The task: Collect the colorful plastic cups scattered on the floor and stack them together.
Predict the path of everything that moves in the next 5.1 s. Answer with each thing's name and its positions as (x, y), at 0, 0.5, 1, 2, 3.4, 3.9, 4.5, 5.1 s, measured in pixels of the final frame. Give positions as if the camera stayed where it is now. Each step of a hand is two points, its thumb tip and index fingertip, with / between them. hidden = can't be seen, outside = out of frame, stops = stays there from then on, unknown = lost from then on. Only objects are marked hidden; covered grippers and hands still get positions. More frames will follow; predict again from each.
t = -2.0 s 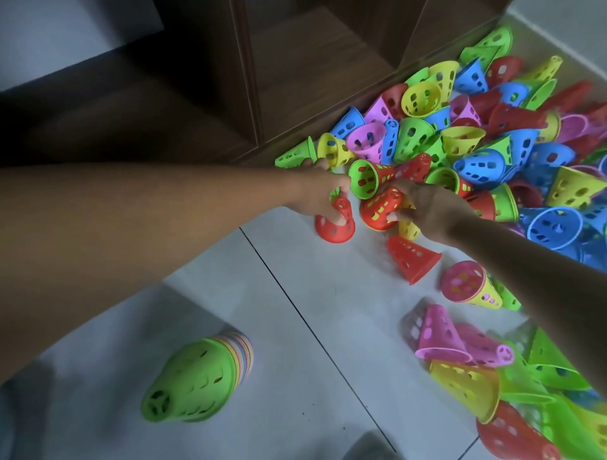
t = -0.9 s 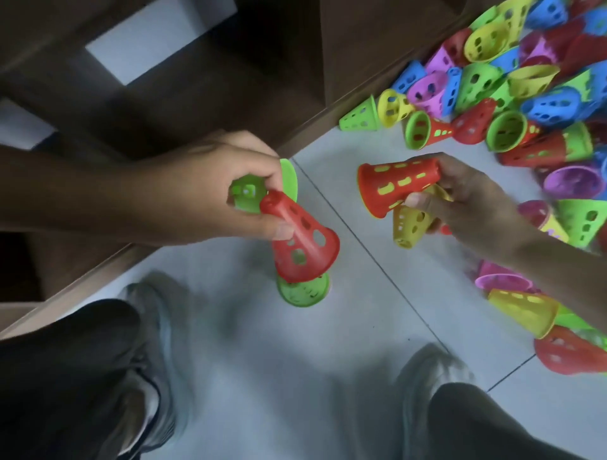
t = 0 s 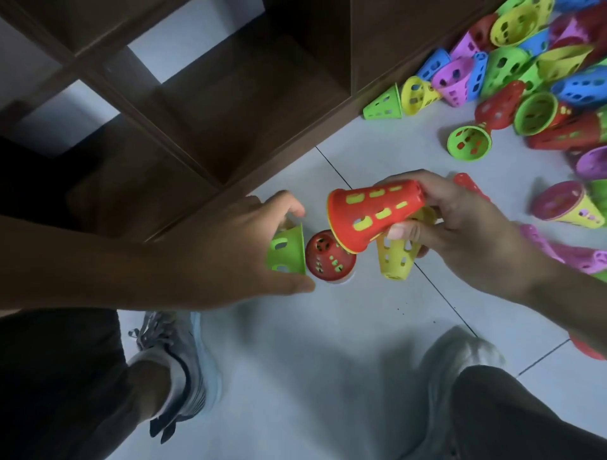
green perforated cup: (287, 251) (320, 245) (346, 271) hidden hidden hidden hidden hidden
red cup with yellow cup nested inside: (374, 212) (394, 217) (326, 241) (353, 268) hidden hidden hidden hidden
yellow perforated cup: (398, 251) (414, 255) (374, 260) (318, 247) (331, 256) stops
red perforated cup: (468, 184) (468, 184) (468, 184) (468, 184) (468, 184) (502, 165) (514, 159) hidden
yellow perforated cup: (556, 289) (556, 289) (556, 289) (556, 289) (556, 289) (556, 289) (562, 267) outside
pink perforated cup: (583, 258) (583, 258) (583, 258) (583, 258) (583, 258) (583, 258) (597, 242) outside
green perforated cup: outside outside outside outside outside (605, 288) (590, 286) outside
left hand: (320, 288)/(304, 216) (339, 284)/(324, 226) (287, 274)/(284, 221) (319, 253)/(310, 218) (495, 225)/(492, 202) (456, 193)/(450, 158) (466, 188)/(462, 162) (475, 106)/(390, 100)
right hand: (387, 226)/(379, 190) (409, 234)/(398, 195) (341, 252)/(319, 204) (392, 197)/(373, 200) outside (550, 309)/(570, 243) (553, 296)/(579, 242) outside

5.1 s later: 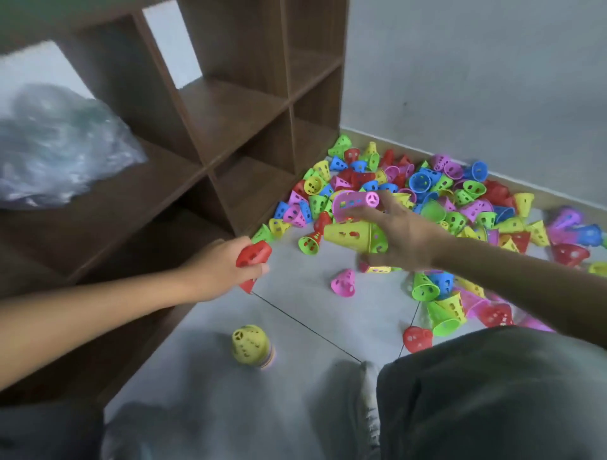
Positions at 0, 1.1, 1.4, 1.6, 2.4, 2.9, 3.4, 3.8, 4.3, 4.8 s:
red perforated cup: (252, 259) (236, 355) (236, 355) (236, 355) (236, 355) hidden hidden hidden hidden hidden
yellow perforated cup: (349, 235) (288, 308) (223, 346) (205, 366) (227, 339) (241, 346) (241, 346) (241, 346) hidden hidden
pink perforated cup: (353, 204) (288, 280) (221, 320) (201, 337) (263, 315) (237, 313) (219, 324) (215, 320) (236, 345) hidden
green perforated cup: (377, 239) (329, 330) (265, 375) (248, 392) (295, 349) (277, 336) (275, 330) (275, 306) (259, 306) (245, 337)
left hand: (268, 266)/(245, 265) (220, 359)/(218, 329) (203, 365)/(203, 336) (183, 373)/(183, 355) (219, 343)/(213, 320) (236, 332)/(235, 302) (224, 355)/(221, 325) (230, 343)/(218, 316) (229, 353)/(224, 322) (184, 367)/(183, 355)
right hand: (360, 262)/(344, 213) (297, 335)/(282, 284) (229, 380)/(213, 324) (201, 409)/(195, 336) (261, 324)/(255, 311) (250, 309)/(240, 307) (251, 312)/(253, 299) (251, 304)/(264, 278) (241, 293)/(253, 275) (232, 348)/(232, 318)

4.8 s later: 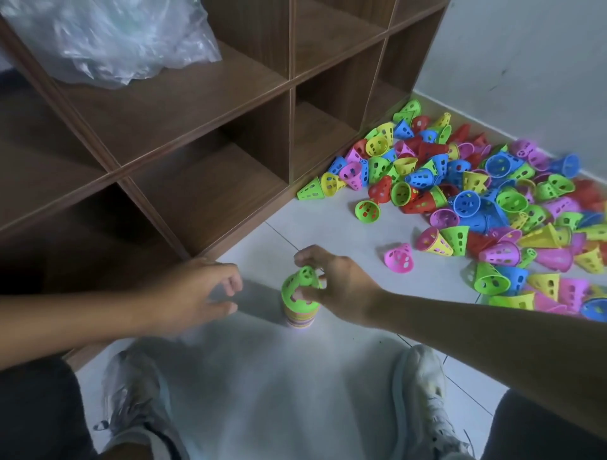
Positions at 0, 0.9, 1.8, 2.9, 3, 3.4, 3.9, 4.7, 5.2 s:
red cup with green cup nested inside: (367, 211) (367, 211) (374, 214) hidden hidden hidden hidden (295, 288) (309, 304)
nested red and green cups: (425, 201) (425, 201) (419, 202) hidden hidden hidden hidden (348, 246) (307, 258)
left hand: (238, 305)/(239, 291) (349, 218)/(346, 212) (388, 202)/(374, 198) unknown
right hand: (295, 295)/(297, 262) (406, 220)/(407, 204) (421, 204)/(425, 188) unknown

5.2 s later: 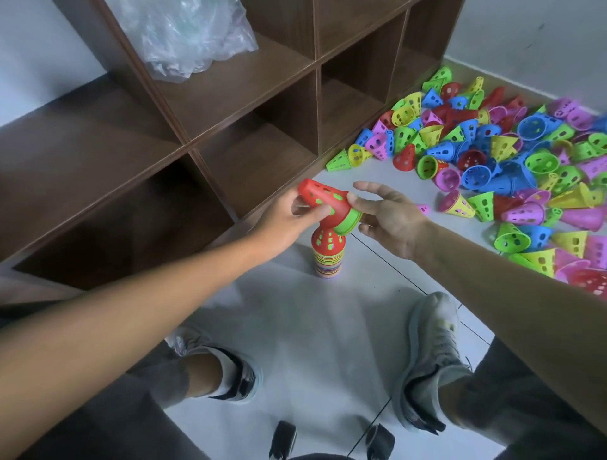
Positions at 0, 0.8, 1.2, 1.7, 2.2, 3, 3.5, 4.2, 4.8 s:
nested red and green cups: (329, 205) (322, 223) (330, 235) (329, 241) stops
yellow perforated cup: (358, 156) (358, 156) (358, 156) (358, 156) (358, 156) (360, 152) (360, 162) (351, 171) (356, 145)
green perforated cup: (339, 161) (339, 161) (339, 161) (339, 161) (339, 161) (338, 170) (346, 173) (332, 190) (333, 179)
red cup with green cup nested inside: (430, 168) (430, 168) (430, 168) (430, 168) (430, 168) (430, 168) (428, 172) (428, 180) (417, 176)
blue perforated cup: (442, 151) (442, 151) (442, 151) (442, 151) (442, 151) (442, 151) (437, 155) (441, 164) (433, 163)
left hand: (331, 210)/(323, 196) (339, 237)/(322, 209) (336, 242)/(329, 214) (334, 206)/(330, 185) (350, 173)/(348, 159) (366, 153)/(370, 140) (360, 167)/(367, 148) (344, 185)/(343, 176) (349, 170)/(347, 159)
right hand: (346, 197)/(351, 188) (387, 198)/(380, 203) (394, 207)/(386, 207) (407, 195)/(401, 194) (415, 157)/(421, 153) (426, 153)/(446, 139) (422, 164)/(435, 147) (436, 170)/(436, 163) (420, 168)/(425, 162)

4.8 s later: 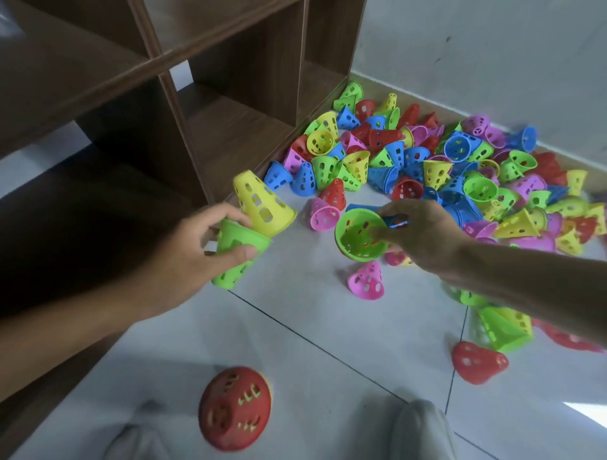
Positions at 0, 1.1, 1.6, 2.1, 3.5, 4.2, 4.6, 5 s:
yellow perforated cup: (263, 204) (209, 450) outside outside hidden hidden hidden hidden
green perforated cup: (237, 251) (158, 444) (127, 445) (210, 413) hidden hidden (245, 349) (245, 349)
red cup with green cup nested inside: (361, 234) hidden (329, 398) (318, 399) (194, 433) outside hidden hidden
blue perforated cup: (379, 213) hidden (311, 346) (302, 346) (315, 327) (229, 393) (232, 409) (232, 409)
left hand: (257, 257)/(250, 235) outside/(188, 455) outside/(98, 448) outside/(225, 405) outside/(182, 421) (152, 430)/(163, 364) (213, 341)/(214, 320) (249, 335)/(270, 321)

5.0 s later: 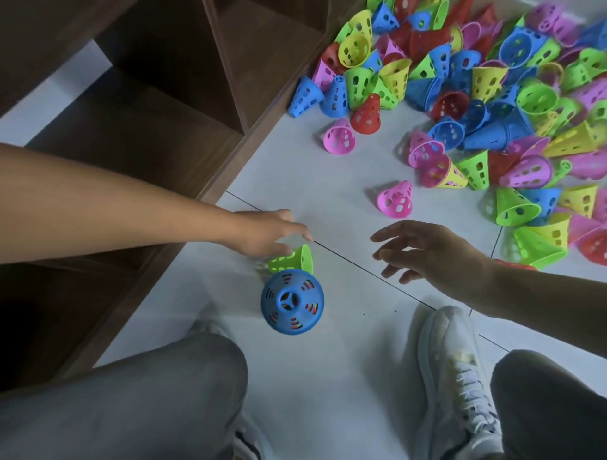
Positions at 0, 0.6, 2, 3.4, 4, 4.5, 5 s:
green perforated cup: (293, 261) (275, 234) (285, 351) hidden hidden hidden hidden
left hand: (292, 251)/(310, 239) (276, 216)/(259, 218) (156, 456)/(140, 442) (287, 100)/(275, 79) (219, 47)/(181, 17) unknown
right hand: (383, 255)/(374, 243) (414, 248)/(403, 239) (283, 326)/(286, 264) (351, 142)/(358, 114) (324, 121)/(323, 102) (311, 127)/(315, 72) (308, 122)/(316, 94)

